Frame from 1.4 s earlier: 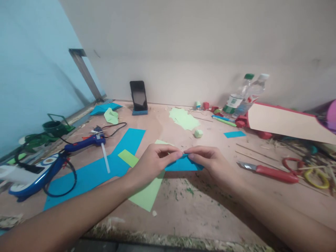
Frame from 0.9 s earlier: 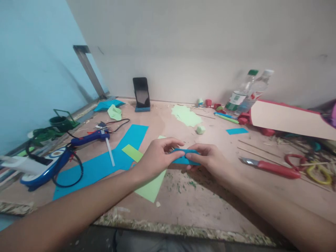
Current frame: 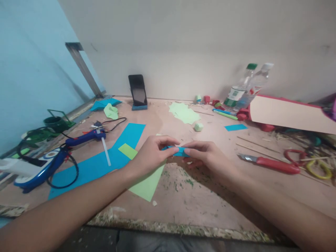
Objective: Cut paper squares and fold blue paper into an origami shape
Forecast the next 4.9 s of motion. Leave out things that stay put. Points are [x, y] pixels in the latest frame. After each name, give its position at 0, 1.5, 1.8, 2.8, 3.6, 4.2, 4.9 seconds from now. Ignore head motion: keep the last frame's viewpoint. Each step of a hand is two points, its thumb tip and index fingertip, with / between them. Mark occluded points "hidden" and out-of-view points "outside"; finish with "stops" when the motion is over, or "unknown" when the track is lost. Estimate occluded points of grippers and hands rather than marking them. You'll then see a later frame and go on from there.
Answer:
folded blue origami paper: [177, 151] [180, 154] [180, 149] [181, 153] [183, 150] stops
left hand: [182, 149]/[182, 148] [181, 149]/[175, 155] [181, 152]/[181, 144] [183, 148]/[178, 150] stops
right hand: [181, 150]/[179, 150] [181, 151]/[185, 162] [183, 148]/[186, 153] [184, 147]/[186, 153] [185, 148]/[184, 148] [185, 145]/[188, 153] [185, 144]/[189, 153]

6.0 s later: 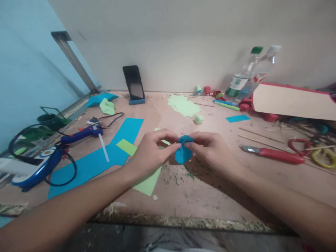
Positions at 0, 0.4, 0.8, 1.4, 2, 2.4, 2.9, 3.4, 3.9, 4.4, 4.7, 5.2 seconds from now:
folded blue origami paper: [184, 150] [184, 154] [182, 157] [187, 151] [187, 153] [182, 152] [182, 148] [185, 149] [182, 149] [182, 147] [185, 148] [183, 155]
left hand: [181, 144]/[182, 144] [182, 144]/[182, 145] [183, 147]/[182, 148] [182, 146]/[182, 142] [186, 146]/[182, 146] [181, 143]/[180, 145] [179, 140]/[177, 143] [183, 147]/[181, 141] [181, 148]/[181, 140] [181, 147]/[171, 148] [183, 146]/[180, 148] [181, 147]/[174, 144]
right hand: [184, 144]/[182, 146] [184, 146]/[178, 145] [183, 149]/[179, 150] [185, 140]/[185, 146] [184, 145]/[183, 146] [183, 148]/[182, 149] [191, 149]/[181, 145] [183, 145]/[183, 147] [182, 147]/[182, 149] [180, 150]/[181, 150] [181, 149]/[180, 147] [182, 153]/[183, 154]

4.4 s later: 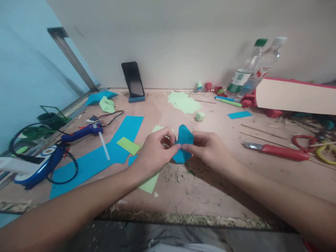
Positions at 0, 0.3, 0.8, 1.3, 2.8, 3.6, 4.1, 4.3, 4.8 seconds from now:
folded blue origami paper: [183, 145] [186, 145] [184, 153] [182, 154] [183, 153] [183, 152] [185, 155] [184, 156] [183, 157]
left hand: [182, 145]/[172, 146] [184, 144]/[180, 146] [182, 144]/[175, 142] [182, 145]/[179, 135] [185, 141]/[183, 143] [188, 138]/[182, 143] [184, 144]/[184, 145] [182, 144]/[183, 146] [181, 145]/[182, 147]
right hand: [181, 147]/[181, 147] [182, 147]/[181, 145] [183, 151]/[184, 152] [182, 145]/[179, 149] [187, 142]/[184, 146] [188, 144]/[182, 148] [187, 144]/[187, 145] [186, 143]/[187, 144] [185, 146]/[179, 148]

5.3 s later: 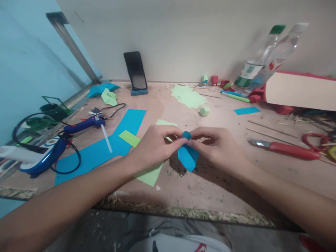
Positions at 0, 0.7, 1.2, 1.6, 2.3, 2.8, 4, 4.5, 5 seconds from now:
folded blue origami paper: [188, 153] [185, 154] [184, 154] [185, 148] [195, 145] [194, 144] [195, 148] stops
left hand: [188, 139]/[187, 145] [185, 140]/[186, 145] [186, 141]/[187, 146] [183, 133]/[185, 141] [190, 140]/[189, 135] [189, 141]/[188, 132] [190, 143]/[188, 135] [190, 143]/[188, 135] [191, 142]/[188, 138]
right hand: [188, 141]/[184, 142] [187, 139]/[187, 143] [185, 139]/[187, 142] [188, 137]/[189, 140] [189, 131]/[192, 137] [187, 133]/[191, 135] [187, 142]/[189, 139] [188, 141]/[190, 140] [187, 141]/[191, 141]

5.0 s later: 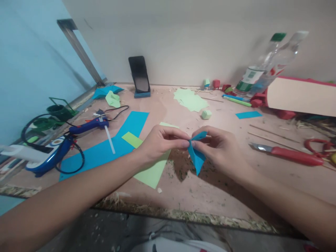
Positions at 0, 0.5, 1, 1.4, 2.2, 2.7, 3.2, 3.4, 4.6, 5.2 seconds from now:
folded blue origami paper: [197, 153] [194, 157] [192, 158] [192, 159] [185, 157] [189, 156] [189, 159] [186, 160] [197, 145] [195, 153]
left hand: [193, 145]/[190, 141] [193, 145]/[190, 147] [188, 146]/[187, 148] [192, 147]/[188, 150] [188, 145]/[186, 147] [188, 144]/[187, 145] [185, 148]/[188, 149] [184, 148]/[186, 150] [193, 141]/[189, 138] [194, 144]/[188, 144]
right hand: [189, 144]/[193, 145] [188, 148]/[191, 151] [188, 148]/[189, 152] [184, 149]/[190, 154] [186, 149]/[185, 147] [189, 147]/[188, 144] [193, 149]/[189, 148] [190, 150]/[188, 149] [192, 138]/[193, 137] [193, 141]/[190, 142]

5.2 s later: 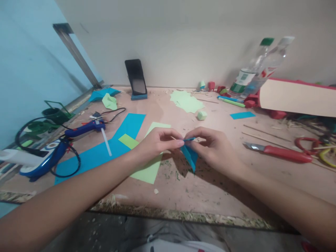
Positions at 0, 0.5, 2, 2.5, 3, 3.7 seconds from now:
folded blue origami paper: [190, 153] [186, 162] [185, 161] stops
left hand: [189, 144]/[183, 145] [183, 150]/[183, 149] [183, 145]/[186, 142] [182, 146]/[185, 137] [181, 147]/[185, 141] [181, 146]/[180, 148]
right hand: [188, 141]/[185, 143] [185, 151]/[182, 152] [185, 151]/[181, 152] [185, 149]/[184, 152] stops

